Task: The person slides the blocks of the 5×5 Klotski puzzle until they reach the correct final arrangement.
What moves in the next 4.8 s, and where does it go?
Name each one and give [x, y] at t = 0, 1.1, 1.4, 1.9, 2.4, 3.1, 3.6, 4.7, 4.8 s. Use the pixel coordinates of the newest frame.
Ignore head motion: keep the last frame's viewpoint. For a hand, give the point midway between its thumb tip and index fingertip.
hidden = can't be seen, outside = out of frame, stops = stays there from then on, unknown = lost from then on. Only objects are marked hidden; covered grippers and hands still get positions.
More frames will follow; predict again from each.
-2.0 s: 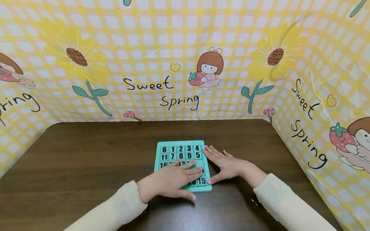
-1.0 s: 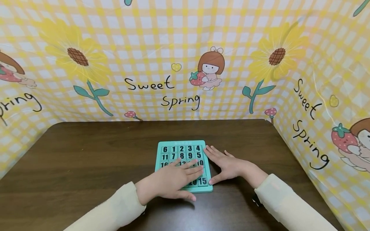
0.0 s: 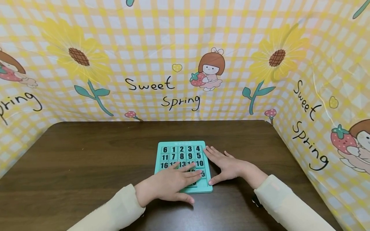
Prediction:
teal number 20 tile: [193, 184] [193, 182] [196, 182] [202, 182] stops
teal number 24 tile: hidden hidden hidden hidden [183, 182] [189, 182] [193, 182] stops
left hand: [193, 187] [186, 199] [188, 199] [194, 199] [175, 197] [178, 199] [181, 197] [170, 200] [172, 199]

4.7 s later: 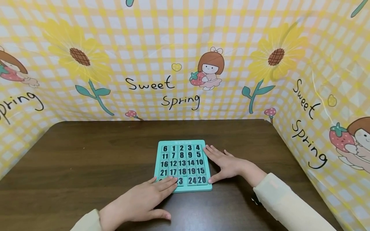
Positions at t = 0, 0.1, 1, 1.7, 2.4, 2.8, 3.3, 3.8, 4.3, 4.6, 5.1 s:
teal number 22 tile: [162, 182] [162, 182] [162, 182] [170, 181] [173, 182] stops
teal number 21 tile: [164, 173] [164, 173] [164, 173] [164, 173] [164, 172] [164, 174] [163, 177] [163, 182] stops
left hand: [170, 198] [172, 197] [147, 196] [159, 196] [158, 183] unknown

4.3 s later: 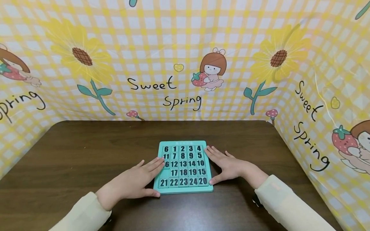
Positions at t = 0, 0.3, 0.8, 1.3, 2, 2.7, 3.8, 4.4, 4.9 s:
teal number 16 tile: [165, 164] [165, 165] [165, 170] [165, 171] stops
teal number 11 tile: [166, 157] [166, 157] [166, 157] [166, 157] [166, 160] [165, 163] stops

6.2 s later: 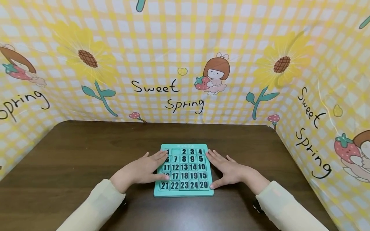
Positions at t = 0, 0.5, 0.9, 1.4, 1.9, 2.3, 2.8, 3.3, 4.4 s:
teal number 2 tile: [184, 151] [184, 151] [183, 151] [180, 152] [176, 152] stops
teal number 3 tile: [193, 151] [193, 151] [193, 151] [193, 151] [193, 151] [192, 152] [190, 152] [184, 151] [184, 151]

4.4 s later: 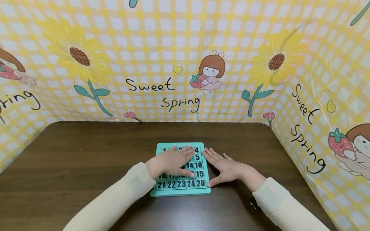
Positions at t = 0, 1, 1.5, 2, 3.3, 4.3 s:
teal number 10 tile: [198, 165] [198, 165] [198, 165] [198, 165] [198, 162] [198, 157]
teal number 4 tile: [197, 150] [189, 150] stops

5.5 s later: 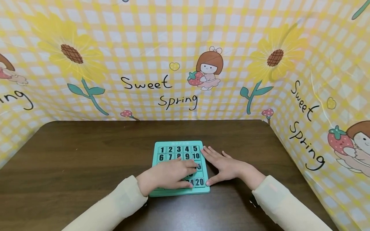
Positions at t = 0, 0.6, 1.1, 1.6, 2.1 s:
left hand: [189, 177] [188, 178] [191, 192] [191, 193] [190, 189]

